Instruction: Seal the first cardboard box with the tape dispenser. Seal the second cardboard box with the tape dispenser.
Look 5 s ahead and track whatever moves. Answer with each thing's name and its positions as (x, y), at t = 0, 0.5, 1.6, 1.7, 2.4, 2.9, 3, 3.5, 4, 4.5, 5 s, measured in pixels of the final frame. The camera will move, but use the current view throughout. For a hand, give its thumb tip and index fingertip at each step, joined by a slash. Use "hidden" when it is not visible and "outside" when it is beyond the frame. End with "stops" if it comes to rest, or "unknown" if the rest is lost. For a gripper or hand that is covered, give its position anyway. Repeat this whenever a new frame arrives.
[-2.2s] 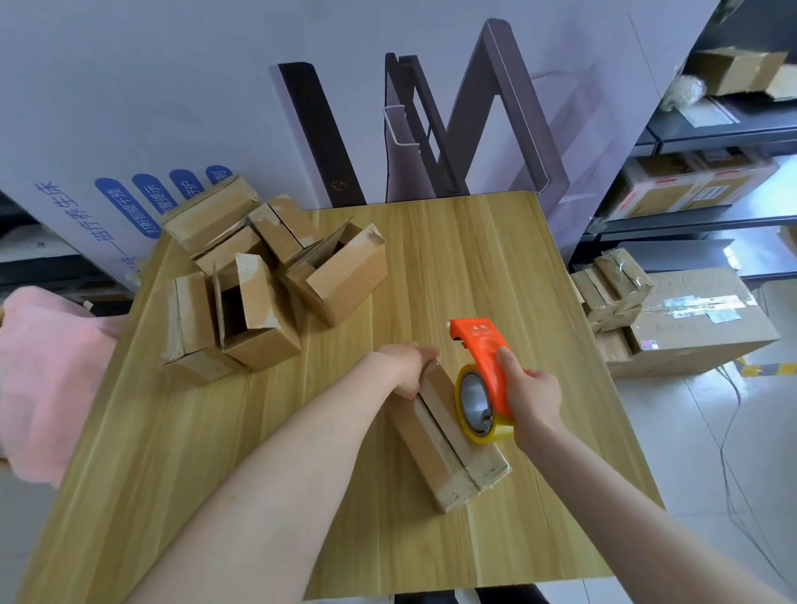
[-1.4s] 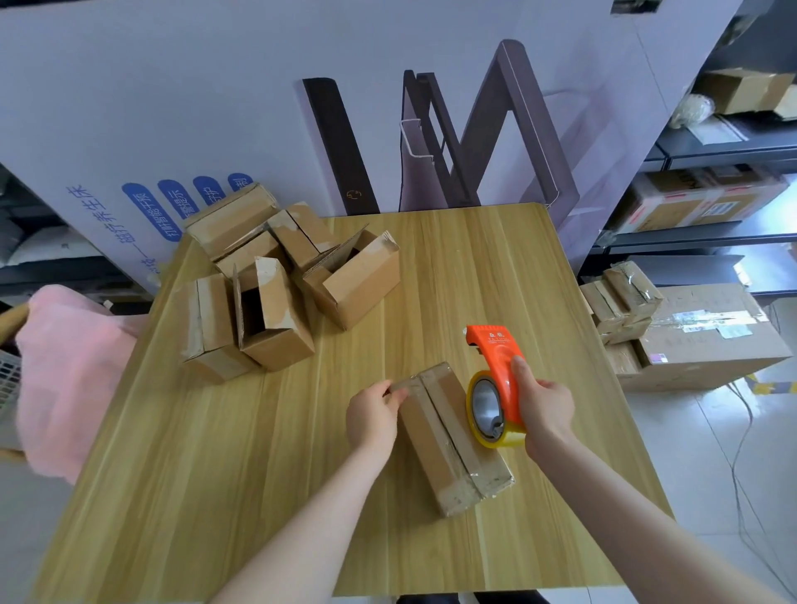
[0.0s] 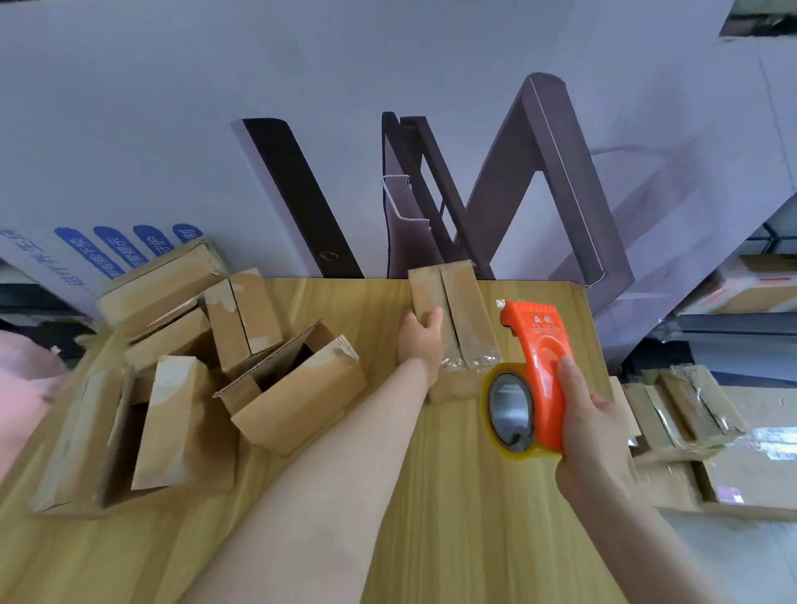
orange tape dispenser: (533, 376) (514, 392) outside outside outside outside outside outside outside outside outside
small brown cardboard box: (294, 391) (294, 391) outside outside outside stops
left hand: (435, 307)/(418, 310) (326, 301)/(301, 297) outside outside outside outside outside outside outside outside outside
right hand: (562, 355)/(549, 393) (543, 371)/(538, 413) outside outside outside outside outside outside outside outside outside

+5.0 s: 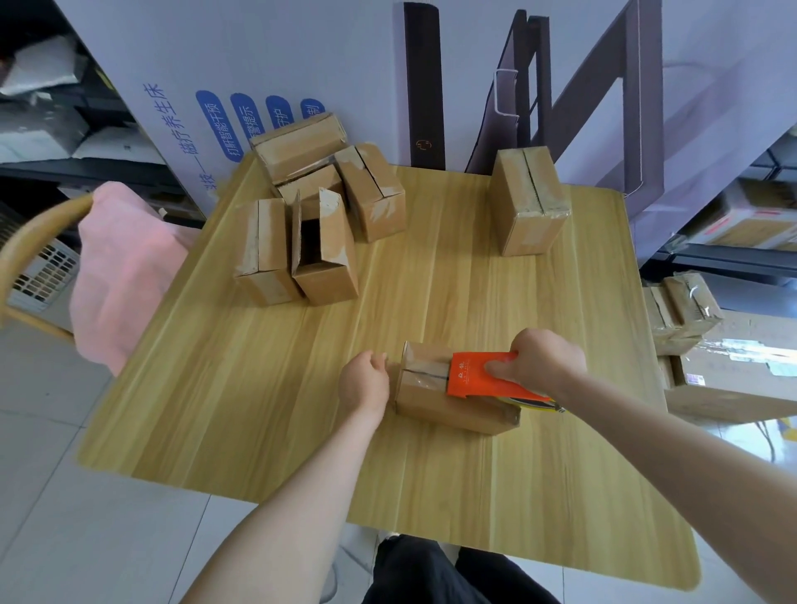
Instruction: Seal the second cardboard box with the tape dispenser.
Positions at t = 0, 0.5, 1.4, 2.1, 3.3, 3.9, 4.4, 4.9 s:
orange tape dispenser: (498, 380) (500, 381) (584, 404) (560, 388) (580, 360) (574, 346) (568, 345) (589, 398)
small brown cardboard box: (456, 391) (459, 393) (466, 388) (470, 386) (439, 390) stops
left hand: (377, 353)/(374, 361) (429, 347)/(423, 323) (448, 345)/(440, 360) (451, 342)/(443, 362) (515, 276)/(532, 297) (523, 293)/(521, 300) (450, 282)/(465, 273) (438, 296)/(439, 297)
right hand: (490, 358)/(521, 368) (491, 359)/(521, 368) (580, 391)/(607, 406) (549, 360)/(561, 361) (600, 326)/(596, 359) (592, 332)/(587, 360) (584, 337)/(587, 357) (601, 384)/(618, 416)

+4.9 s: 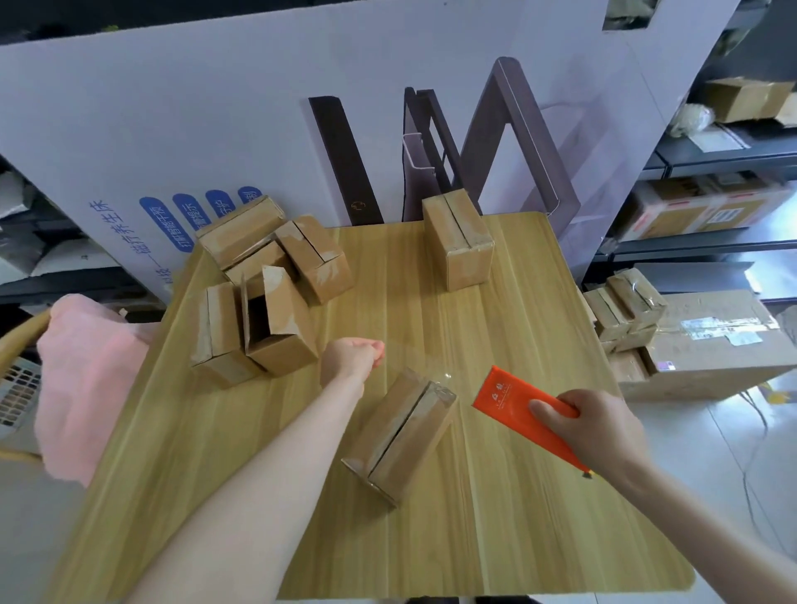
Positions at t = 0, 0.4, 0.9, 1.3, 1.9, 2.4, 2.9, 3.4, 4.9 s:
orange tape dispenser: (528, 417) (532, 430) (493, 408) (481, 390) (484, 381) (481, 383) (481, 383) (481, 383) (474, 388)
small brown cardboard box: (400, 437) (400, 437) (412, 443) (430, 453) (449, 432) stops
left hand: (381, 346)/(381, 347) (397, 361)/(399, 366) (386, 376)/(368, 380) (403, 396)/(391, 394) (401, 395)/(408, 402) (404, 396)/(393, 367) (435, 370)/(439, 368) (438, 378)/(440, 350) (404, 398)/(388, 396)
right hand: (535, 401)/(556, 429) (539, 411)/(561, 438) (494, 398)/(521, 415) (482, 379)/(505, 387) (484, 365)/(507, 386) (496, 360)/(503, 399) (493, 363)/(500, 399) (492, 360)/(496, 398) (484, 365)/(487, 399)

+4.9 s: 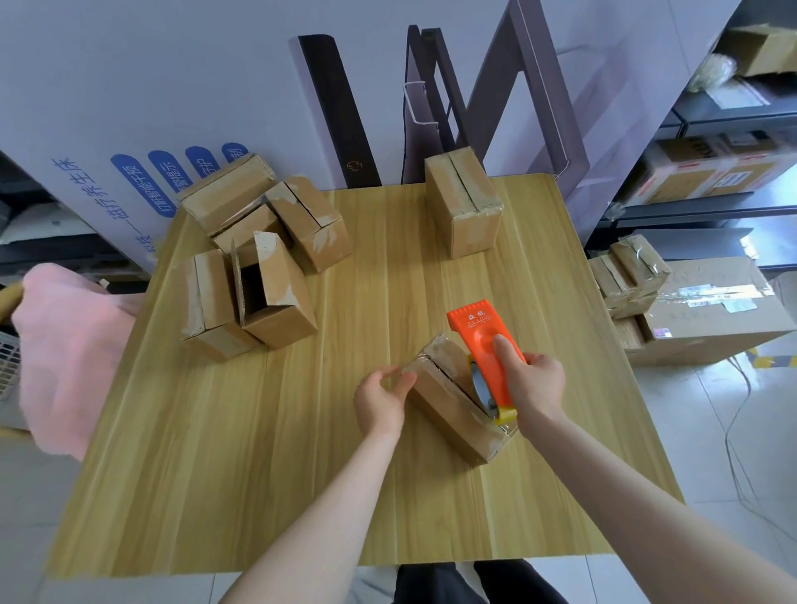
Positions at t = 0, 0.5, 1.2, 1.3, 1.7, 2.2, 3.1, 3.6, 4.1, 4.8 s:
orange tape dispenser: (487, 360) (473, 341) (522, 359) (519, 355) (506, 330) (489, 336) (548, 395) (506, 396) (490, 379) (502, 360)
small brown cardboard box: (460, 399) (462, 405) (422, 434) (427, 436) (420, 437) (420, 437) (420, 437) (420, 437) (431, 438) (452, 419)
left hand: (410, 370)/(393, 368) (416, 413)/(397, 409) (437, 400)/(388, 375) (435, 361)/(408, 343) (424, 280)/(451, 289) (426, 301)/(416, 297) (390, 355)/(389, 351) (395, 366)/(400, 363) (405, 386)/(387, 380) (406, 383)/(391, 382)
right hand: (498, 337)/(500, 371) (483, 317)/(485, 353) (537, 341)/(534, 368) (532, 339)/(531, 366) (521, 320)/(524, 339) (502, 327)/(505, 344) (546, 379)/(574, 399) (508, 385)/(535, 396) (490, 370)/(515, 378) (510, 342)/(527, 381)

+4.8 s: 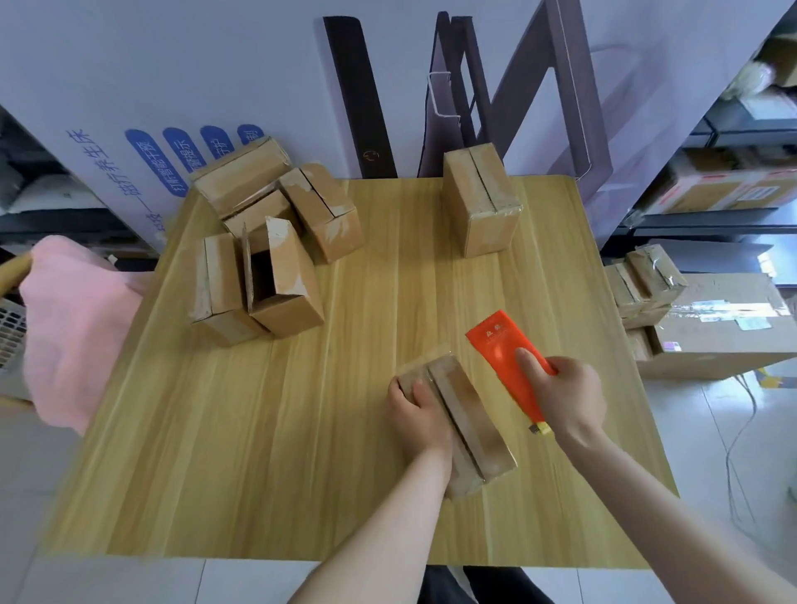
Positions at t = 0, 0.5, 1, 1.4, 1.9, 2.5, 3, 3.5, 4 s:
orange tape dispenser: (513, 367) (494, 386) (493, 385) (493, 385) (500, 385) (489, 383) (480, 382) (508, 320) (528, 294)
small brown cardboard box: (457, 423) (459, 426) (464, 427) (465, 425) (463, 429) (461, 436) (454, 435) (413, 324) (424, 243)
left hand: (412, 383)/(397, 381) (417, 383)/(393, 365) (402, 390)/(417, 357) (427, 378)/(438, 342) (445, 367)/(461, 365) (430, 380)/(451, 330) (436, 382)/(428, 363) (393, 345)/(377, 355) (424, 259)/(420, 267)
right hand: (523, 350)/(537, 390) (512, 359)/(509, 399) (511, 358)/(509, 397) (511, 359)/(510, 398) (521, 361)/(515, 398) (508, 355)/(503, 395) (498, 355)/(492, 393) (536, 303)/(521, 336) (550, 277)/(542, 308)

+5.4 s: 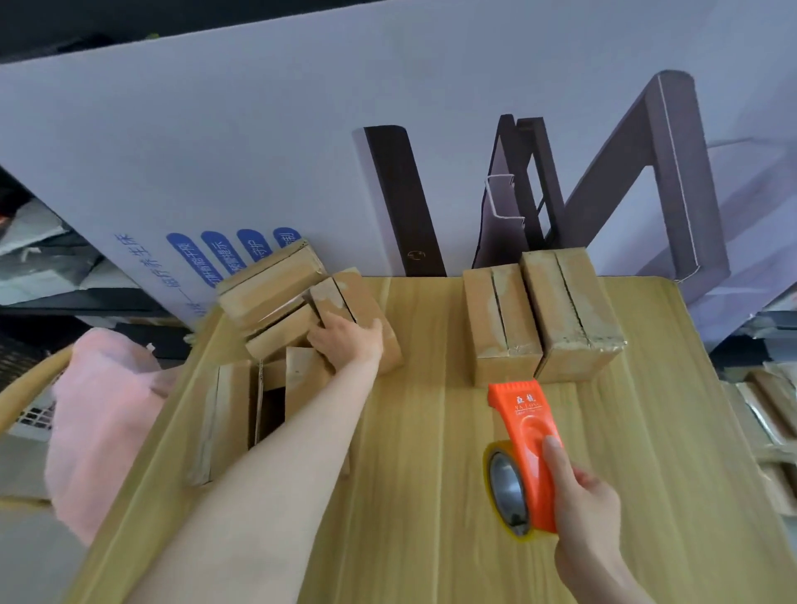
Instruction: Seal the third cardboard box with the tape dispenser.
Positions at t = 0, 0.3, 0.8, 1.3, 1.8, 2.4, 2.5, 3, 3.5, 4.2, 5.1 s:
orange tape dispenser: (524, 458) (520, 507) (600, 552) outside outside outside outside outside outside outside outside
small cardboard box with torn patches: (356, 319) (356, 318) (410, 386) outside outside outside outside outside outside outside outside
left hand: (378, 320)/(319, 314) (392, 317)/(324, 312) (448, 424)/(371, 374) outside outside outside outside (486, 594)/outside outside outside outside
right hand: (545, 437)/(535, 472) (546, 489)/(528, 527) (633, 532)/(618, 589) outside outside outside outside outside outside outside outside

